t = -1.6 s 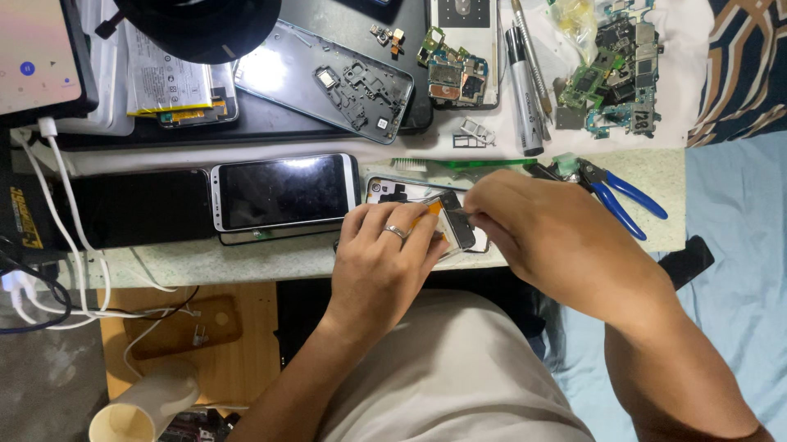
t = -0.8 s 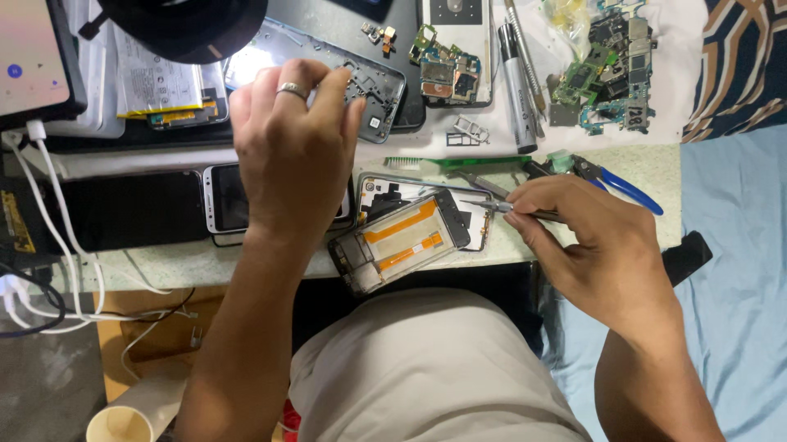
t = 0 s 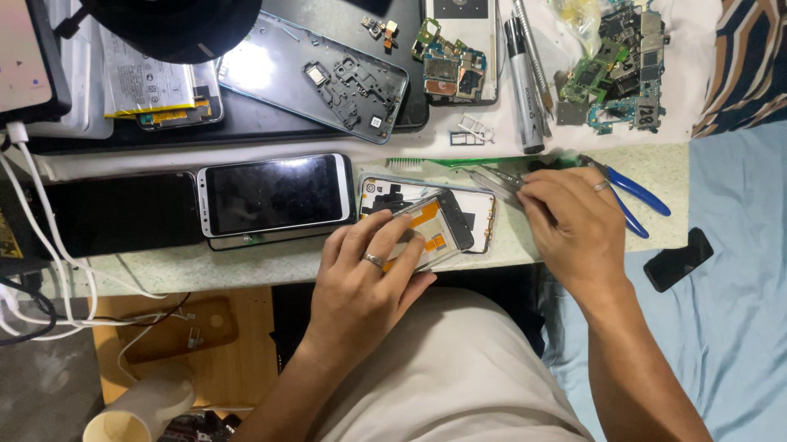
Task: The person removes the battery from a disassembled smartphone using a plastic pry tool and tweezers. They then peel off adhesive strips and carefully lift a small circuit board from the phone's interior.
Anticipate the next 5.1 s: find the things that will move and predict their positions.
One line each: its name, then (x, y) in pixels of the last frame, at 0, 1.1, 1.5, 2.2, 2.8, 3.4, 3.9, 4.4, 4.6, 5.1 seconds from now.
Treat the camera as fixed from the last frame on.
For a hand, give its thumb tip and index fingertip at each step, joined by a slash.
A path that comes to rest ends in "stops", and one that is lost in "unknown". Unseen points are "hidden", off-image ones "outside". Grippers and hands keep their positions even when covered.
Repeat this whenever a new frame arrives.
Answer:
right hand: (524, 197)/(529, 189) (442, 208)/(461, 204) (442, 210)/(458, 203) (443, 207)/(460, 206) (440, 208)/(458, 209) (432, 214)/(451, 214) (440, 212)/(452, 216) (437, 216)/(448, 211) (436, 213)/(447, 209) (485, 211)/(475, 192)

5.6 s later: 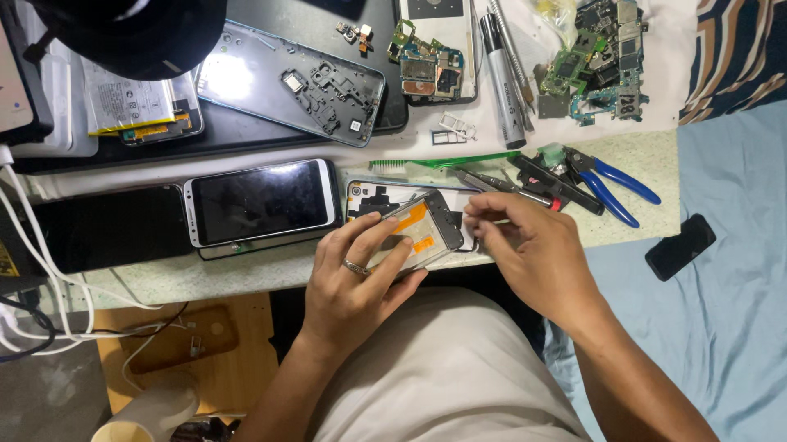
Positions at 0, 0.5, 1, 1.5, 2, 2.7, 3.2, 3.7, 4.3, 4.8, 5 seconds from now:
flat metal pry tool: (482, 184) (482, 184) (482, 184) (482, 184) (506, 197) (495, 200) (468, 236) (469, 240) (467, 242) (468, 245) (464, 256)
left hand: (418, 270)/(407, 242) (414, 267)/(405, 240) (420, 271)/(408, 240) (424, 272)/(407, 239) (428, 272)/(404, 237) (427, 268)/(417, 228) (428, 265)/(418, 226) (431, 266)/(425, 219) stops
right hand: (483, 225)/(476, 201) (485, 323)/(498, 314) (386, 323)/(399, 309) (516, 223)/(527, 215) (517, 202)/(523, 192) (504, 207)/(513, 197) (483, 257)/(473, 229) (478, 257)/(469, 234) (472, 259)/(466, 233) (474, 257)/(466, 231) (473, 269)/(458, 242)

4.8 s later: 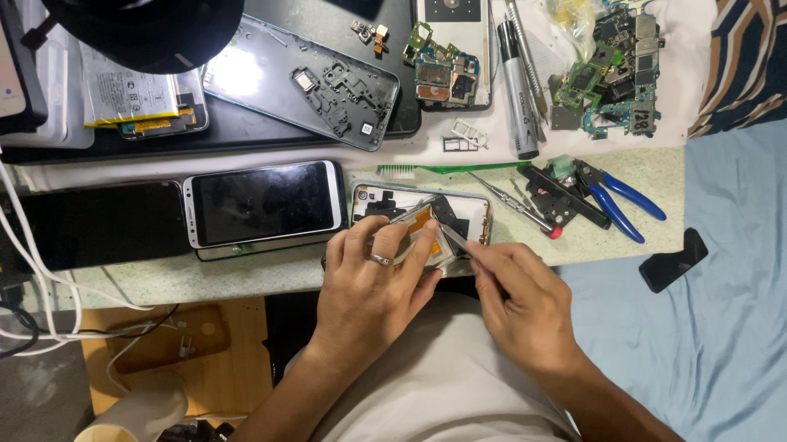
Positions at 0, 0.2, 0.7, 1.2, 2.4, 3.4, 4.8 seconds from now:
silver precision screwdriver with red cap: (519, 205) (519, 205) (519, 205) (519, 205) (519, 205) (539, 229) (473, 225)
flat metal pry tool: (477, 254) (469, 264) (460, 266) (454, 265) (504, 215) stops
left hand: (437, 273)/(432, 224) (436, 273)/(429, 225) (436, 270)/(428, 221) (435, 270)/(422, 209) (426, 273)/(425, 202) stops
right hand: (478, 265)/(472, 239) (476, 276)/(461, 248) (459, 276)/(458, 245) (453, 274)/(454, 246) (507, 224)/(510, 204) (554, 219)/(552, 216) (478, 233)/(486, 216)

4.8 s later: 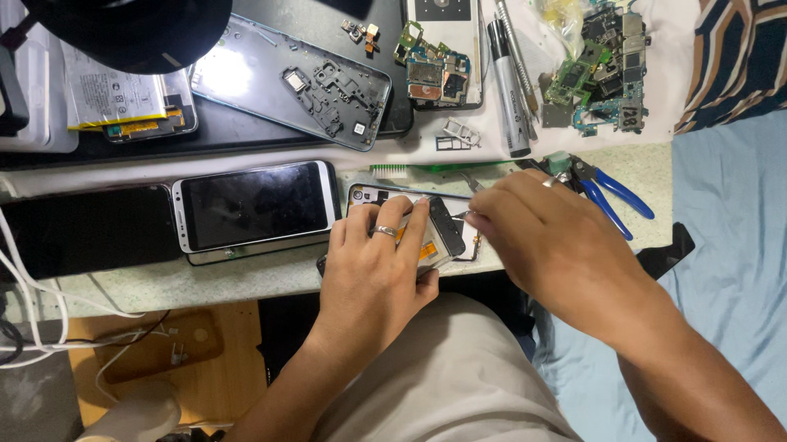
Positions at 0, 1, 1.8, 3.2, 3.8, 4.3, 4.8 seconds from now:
phone chassis with orange flex cables: (411, 242) (409, 239) (396, 233) (390, 249) stops
silver precision screwdriver with red cap: (470, 217) (459, 215) (459, 214) (538, 231) (547, 223) (560, 210) (521, 200)
left hand: (427, 273)/(421, 199) (428, 276)/(424, 206) (432, 270)/(426, 231) (370, 136)/(369, 159) (372, 287)/(362, 271) (354, 257)/(337, 235) (396, 307)/(386, 272)
right hand: (474, 228)/(482, 211) (470, 221)/(470, 206) (484, 226)/(459, 200) (536, 239)/(542, 229) (551, 229)/(562, 218) (561, 217)/(569, 213) (525, 210)/(532, 207)

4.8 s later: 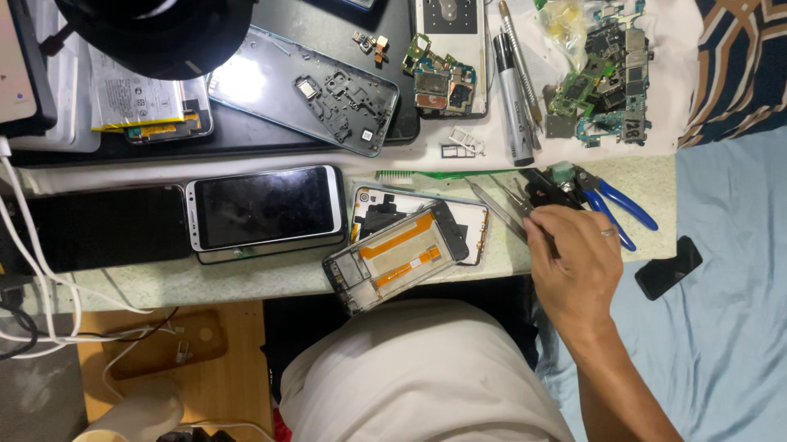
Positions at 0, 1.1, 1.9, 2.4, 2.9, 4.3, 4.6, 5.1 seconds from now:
phone chassis with orange flex cables: (396, 257) (399, 249) (409, 249) (416, 247) (414, 243) (419, 251) (413, 248) (415, 243)
left hand: (402, 312)/(394, 277) (431, 282)/(420, 237) (435, 269)/(421, 252) (435, 265)/(421, 254) (427, 276)/(418, 246) (434, 279)/(429, 241) (425, 273)/(428, 228) (423, 266)/(420, 232)
right hand: (530, 219)/(537, 216) (438, 220)/(457, 207) (448, 220)/(461, 207) (445, 221)/(460, 210) (433, 220)/(448, 211) (437, 205)/(452, 200) (439, 215)/(455, 234) (533, 232)/(532, 219)

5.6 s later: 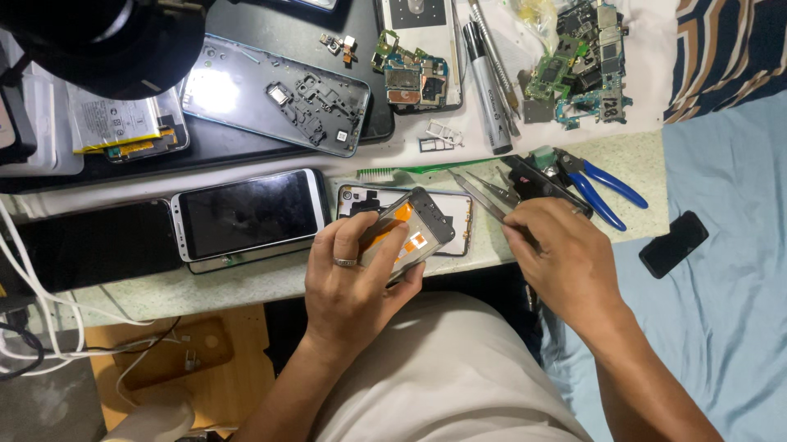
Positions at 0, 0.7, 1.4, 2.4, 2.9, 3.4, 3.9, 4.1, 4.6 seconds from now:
phone chassis with orange flex cables: (393, 239) (396, 238) (394, 238) (402, 241) (406, 244) (412, 250) (409, 248) (405, 247) (402, 248)
flat metal pry tool: (496, 211) (494, 211) (495, 214) (581, 241) (572, 235) (570, 195) (568, 203) (561, 214) (552, 227)
left hand: (410, 262)/(399, 229) (412, 262)/(400, 226) (415, 264)/(398, 222) (418, 260)/(389, 208) (424, 262)/(390, 204) (436, 275)/(401, 210) (426, 273)/(405, 209) (423, 270)/(410, 211) (418, 270)/(418, 214)
right hand: (507, 230)/(513, 219) (505, 231)/(512, 223) (504, 233)/(508, 214) (572, 241)/(581, 229) (517, 237)/(518, 226) (509, 207)/(514, 191) (506, 212)/(509, 195) (501, 218)/(503, 200) (491, 224)/(490, 207)

